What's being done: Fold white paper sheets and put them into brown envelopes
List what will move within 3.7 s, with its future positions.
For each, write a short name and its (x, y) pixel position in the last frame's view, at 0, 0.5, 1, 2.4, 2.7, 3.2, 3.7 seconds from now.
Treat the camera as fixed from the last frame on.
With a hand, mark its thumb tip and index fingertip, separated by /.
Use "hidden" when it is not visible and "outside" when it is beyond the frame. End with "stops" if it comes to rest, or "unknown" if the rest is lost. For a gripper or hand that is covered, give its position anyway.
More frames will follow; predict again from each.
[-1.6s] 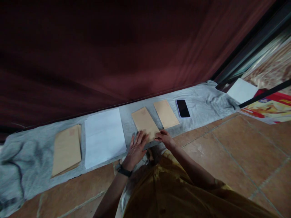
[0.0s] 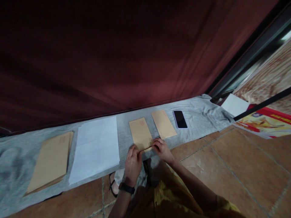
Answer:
left hand: (140, 152)/(140, 149) (148, 159)/(152, 149) (148, 162)/(151, 151) (140, 166)/(142, 153) (140, 167)/(141, 153) (142, 165)/(146, 151) (139, 166)/(141, 154)
right hand: (153, 146)/(152, 147) (153, 146)/(152, 146) (151, 156)/(146, 149) (146, 163)/(143, 153) (151, 158)/(147, 149) (151, 158)/(148, 149) (153, 158)/(150, 148)

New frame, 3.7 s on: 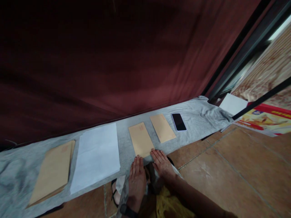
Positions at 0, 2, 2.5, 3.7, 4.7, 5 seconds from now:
left hand: (140, 172)/(142, 160) (141, 162)/(141, 164) (139, 156)/(137, 159) (148, 172)/(143, 158) (140, 159)/(137, 157) (140, 158)/(136, 159)
right hand: (154, 163)/(151, 153) (148, 156)/(146, 158) (150, 159)/(147, 162) (155, 164)/(151, 154) (159, 159)/(152, 153) (159, 159)/(153, 153)

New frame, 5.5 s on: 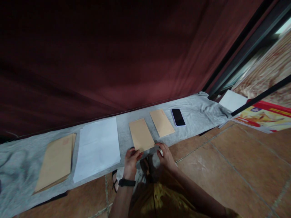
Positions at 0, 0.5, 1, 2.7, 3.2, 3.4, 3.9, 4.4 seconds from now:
brown envelope: (142, 135) (144, 136) (158, 118) (163, 123) stops
white paper sheet: (98, 148) (98, 148) (98, 148) (98, 148) (98, 148) (98, 148) (96, 146) (107, 146)
left hand: (140, 149)/(136, 150) (146, 152)/(143, 150) (150, 144)/(148, 142) (101, 157)/(88, 156) (97, 164)/(78, 166) (97, 165)/(80, 165) (97, 165)/(81, 164) (88, 166)/(80, 163)
right hand: (158, 152)/(155, 146) (151, 147)/(151, 149) (164, 131)/(166, 133) (165, 137)/(164, 139) (125, 151)/(123, 149) (120, 151)/(118, 149) (115, 148)/(115, 150) (128, 146)/(126, 146)

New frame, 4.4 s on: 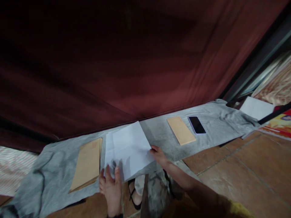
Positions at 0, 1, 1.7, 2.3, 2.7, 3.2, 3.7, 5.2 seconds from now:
white paper sheet: (132, 150) (161, 145) (161, 146) (162, 148) (164, 147) (162, 146) (160, 141) (158, 141)
left hand: (118, 168)/(109, 165) (167, 152)/(164, 143) (159, 159)/(155, 150) (151, 173)/(155, 161) (153, 171)/(157, 164) (152, 167)/(151, 165) (148, 151)/(144, 146) (147, 150)/(143, 145)
right hand: (151, 152)/(148, 152) (176, 152)/(176, 154) (181, 153)/(178, 148) (182, 157)/(179, 155) (187, 157)/(182, 149) (182, 155)/(176, 146) (175, 147)/(172, 147) (173, 146)/(174, 140)

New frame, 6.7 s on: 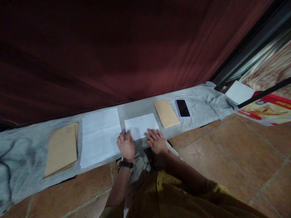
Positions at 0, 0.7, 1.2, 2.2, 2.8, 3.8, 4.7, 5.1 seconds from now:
left hand: (130, 137)/(130, 131) (149, 144)/(144, 135) (144, 146)/(137, 136) (140, 147)/(141, 139) (143, 147)/(140, 137) (139, 150)/(133, 140) (149, 146)/(149, 137) (142, 147)/(134, 139)
right hand: (148, 142)/(145, 135) (149, 142)/(145, 135) (149, 142)/(146, 135) (140, 145)/(139, 135) (151, 142)/(153, 132) (159, 141)/(158, 133) (150, 143)/(147, 135) (156, 141)/(154, 133)

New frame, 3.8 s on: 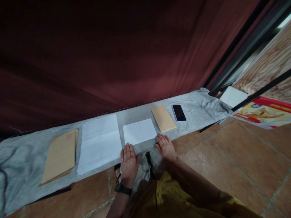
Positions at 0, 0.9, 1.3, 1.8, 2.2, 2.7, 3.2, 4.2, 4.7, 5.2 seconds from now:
left hand: (137, 155)/(131, 144) (146, 151)/(146, 141) (140, 152)/(132, 144) (130, 142)/(124, 139) (130, 140)/(123, 140) (145, 150)/(143, 141) (136, 152)/(133, 145) (128, 141)/(127, 143) (128, 143)/(126, 144) (129, 145)/(126, 146)
right hand: (157, 145)/(156, 137) (147, 147)/(145, 140) (154, 146)/(152, 138) (156, 145)/(154, 137) (156, 145)/(154, 137) (147, 148)/(146, 140) (155, 145)/(153, 137) (156, 146)/(154, 137) (153, 147)/(151, 138) (154, 147)/(151, 138)

